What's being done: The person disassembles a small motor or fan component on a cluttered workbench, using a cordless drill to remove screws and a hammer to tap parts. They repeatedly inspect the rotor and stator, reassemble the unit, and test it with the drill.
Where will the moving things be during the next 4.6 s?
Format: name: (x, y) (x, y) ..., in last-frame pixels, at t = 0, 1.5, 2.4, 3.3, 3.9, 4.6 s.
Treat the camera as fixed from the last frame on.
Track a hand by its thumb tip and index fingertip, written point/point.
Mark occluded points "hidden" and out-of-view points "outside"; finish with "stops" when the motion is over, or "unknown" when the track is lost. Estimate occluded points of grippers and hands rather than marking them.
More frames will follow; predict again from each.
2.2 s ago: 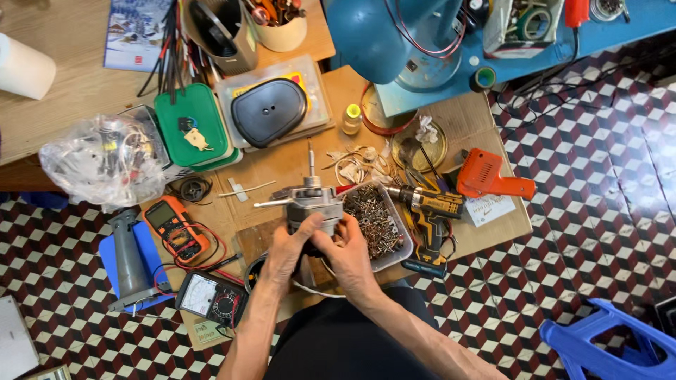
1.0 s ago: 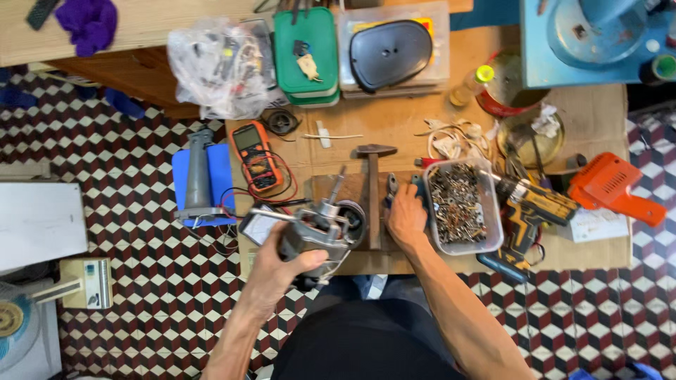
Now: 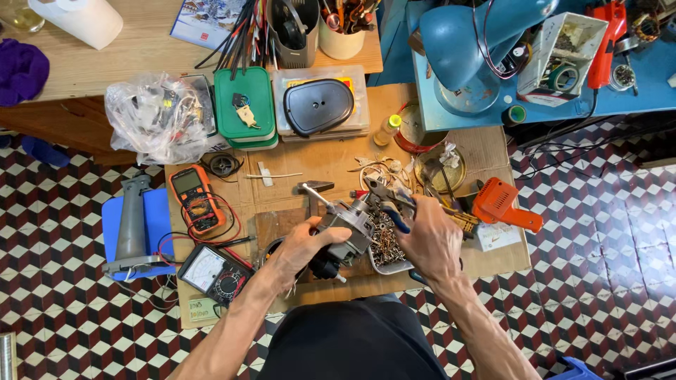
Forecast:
grey metal fan motor: (342, 234) (386, 228) (392, 157) (371, 150) (366, 142) (378, 141)
blue-handled pliers: (392, 202) hidden (400, 229) stops
left hand: (343, 231)/(339, 230) (399, 266)/(377, 203) (364, 144)/(380, 148) (359, 142)/(364, 145) (332, 134)/(369, 133) (341, 137)/(380, 136)
right hand: (393, 209)/(422, 196) (402, 189)/(398, 192) (450, 161)/(438, 157) (424, 164)/(410, 162) (399, 170)/(394, 153) (401, 161)/(397, 143)

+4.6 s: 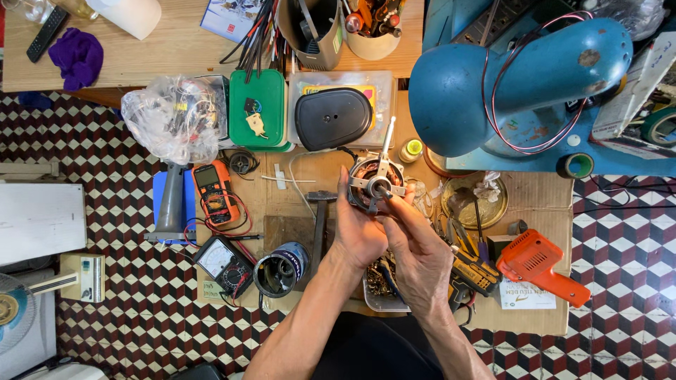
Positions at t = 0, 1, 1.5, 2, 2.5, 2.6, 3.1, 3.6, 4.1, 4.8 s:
grey metal fan motor: (376, 186) (368, 189) (370, 199) (370, 216) (373, 220) (373, 221) (371, 222) (371, 221) (371, 221) (335, 218)
left hand: (337, 172)/(388, 172) (330, 176)/(382, 178) (337, 177)/(387, 189) (337, 193)/(396, 209) (337, 196)/(396, 217) (337, 196)/(395, 217) (334, 195)/(394, 218) (330, 199)/(395, 216) (333, 199)/(395, 217) (315, 207)/(337, 207)
right hand: (390, 224)/(393, 198) (404, 229)/(411, 194) (427, 240)/(381, 189) (408, 262)/(344, 196) (402, 264)/(339, 209) (402, 266)/(337, 211) (390, 278)/(333, 213) unknown

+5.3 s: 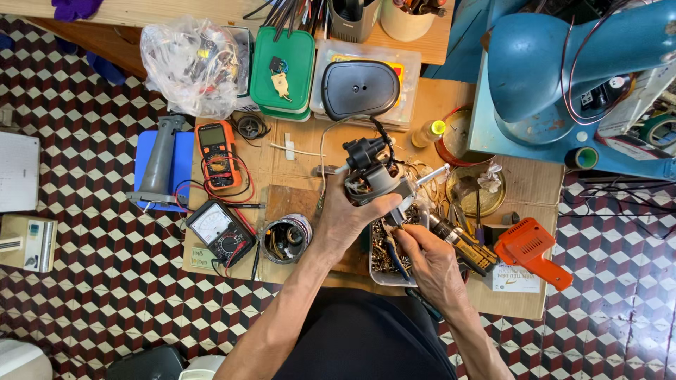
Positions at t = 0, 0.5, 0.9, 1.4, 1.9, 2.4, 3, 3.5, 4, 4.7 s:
grey metal fan motor: (376, 182) (379, 179) (368, 183) (321, 197) (337, 224) (266, 239) (284, 254) (294, 232) (290, 231) (291, 226)
yellow and black cordless drill: (465, 251) (465, 251) (465, 251) (465, 251) (467, 266) (481, 373) (384, 327) (377, 292) (369, 286) (365, 283)
left hand: (397, 202)/(389, 180) (398, 208)/(366, 157) (392, 207)/(352, 157) (322, 204)/(317, 189) (343, 248)/(329, 203) (247, 246)/(270, 213) (279, 262)/(274, 220) (247, 218)/(253, 222) (239, 214)/(248, 217) (241, 222)/(249, 215)
right hand: (401, 236)/(395, 232) (385, 235)/(381, 235) (415, 246)/(419, 232) (443, 257)/(449, 251) (442, 278)/(460, 281) (469, 365)/(476, 332) (402, 323)/(400, 290) (382, 274)/(379, 260) (372, 274)/(368, 258) (372, 271)/(367, 259)

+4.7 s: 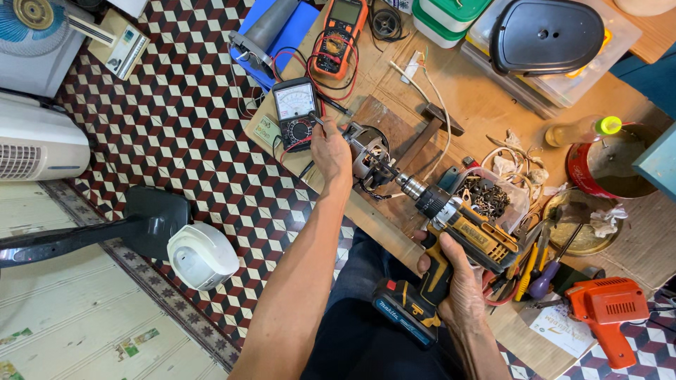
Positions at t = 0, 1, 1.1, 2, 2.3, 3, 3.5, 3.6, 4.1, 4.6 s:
yellow and black cordless drill: (462, 234) (459, 234) (460, 235) (465, 219) (463, 212) (474, 221) (447, 247) stops
left hand: (325, 120)/(332, 120) (321, 117)/(328, 119) (322, 117)/(329, 119) (363, 104)/(373, 127) (363, 105)/(373, 127) (374, 110)/(373, 122) (363, 105)/(374, 122) (362, 104)/(374, 122) (358, 100)/(373, 120) (357, 98)/(374, 119)
right hand: (444, 237)/(440, 224) (444, 237)/(437, 223) (443, 237)/(438, 223) (450, 226)/(440, 217) (449, 221)/(439, 214) (463, 224)/(449, 213) (430, 253)/(422, 240) (429, 252)/(421, 238) (430, 250)/(421, 237) (434, 248)/(423, 235)

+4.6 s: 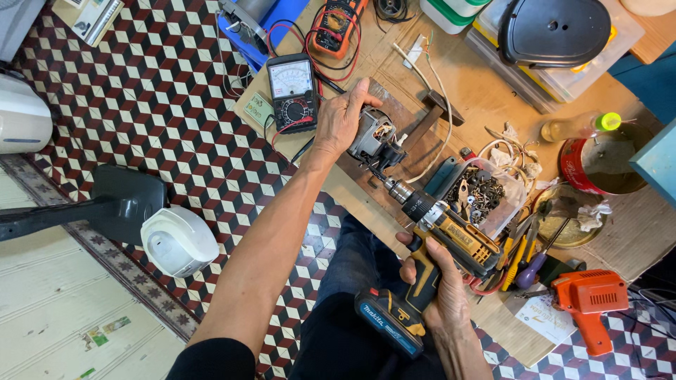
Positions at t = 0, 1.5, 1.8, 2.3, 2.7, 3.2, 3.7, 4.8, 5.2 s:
grey metal fan motor: (373, 137) (362, 150) (362, 152) (340, 143) (352, 154) (339, 164) (353, 157) stops
yellow and black cordless drill: (447, 239) (504, 251) (511, 241) (541, 244) (529, 239) (462, 231) (448, 232) (440, 231) (437, 227)
left hand: (362, 81)/(376, 106) (392, 142)/(324, 114) (383, 144)/(335, 119) (310, 128)/(323, 112) (335, 139)/(335, 123) (341, 137)/(334, 137) (353, 124)/(342, 134) (358, 125)/(338, 134) (359, 127)/(336, 136)
right hand: (433, 242)/(421, 228) (492, 256)/(475, 238) (491, 248)/(475, 229) (524, 253)/(502, 232) (500, 253)/(490, 230) (426, 245)/(427, 234) (418, 249)/(420, 238) (416, 254)/(421, 232) (419, 258)/(427, 227)

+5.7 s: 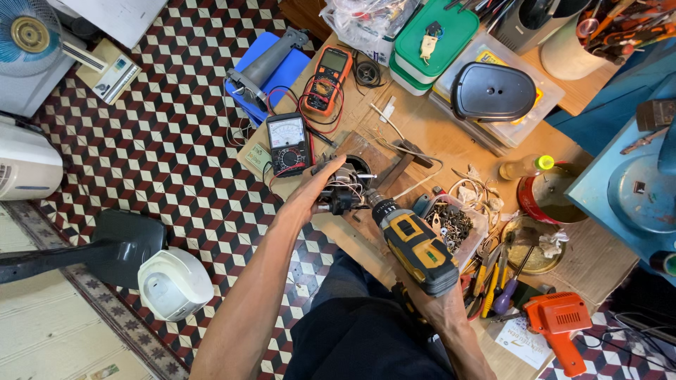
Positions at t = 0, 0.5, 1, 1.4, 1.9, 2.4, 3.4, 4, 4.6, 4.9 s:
grey metal fan motor: (341, 189) (342, 185) (346, 176) (346, 176) (346, 175) (342, 173) (333, 168) (387, 159) (462, 179) (475, 157)
yellow and black cordless drill: (417, 247) (413, 245) (402, 220) (378, 228) (365, 228) (349, 241) (525, 304) (508, 289) (534, 265) (534, 265)
orange soldering gun: (559, 322) (559, 322) (559, 322) (559, 322) (559, 322) (559, 322) (559, 322) (585, 323) (615, 287) (615, 287)
left hand: (343, 157)/(343, 171) (348, 185)/(316, 163) (347, 181)/(317, 158) (346, 177)/(318, 158) (345, 180)/(321, 159) (345, 178)/(316, 161) (334, 156)/(307, 136) (391, 171)/(388, 120) (453, 115)/(467, 87) (462, 148)/(468, 141)
right hand: (394, 267)/(401, 250) (395, 268)/(400, 253) (382, 240)/(388, 229) (377, 253)/(388, 197) (370, 250)/(374, 189) (356, 270)/(365, 203) (501, 293)/(515, 290) (500, 297)/(516, 301) (477, 197)/(485, 187) (493, 182)/(496, 175)

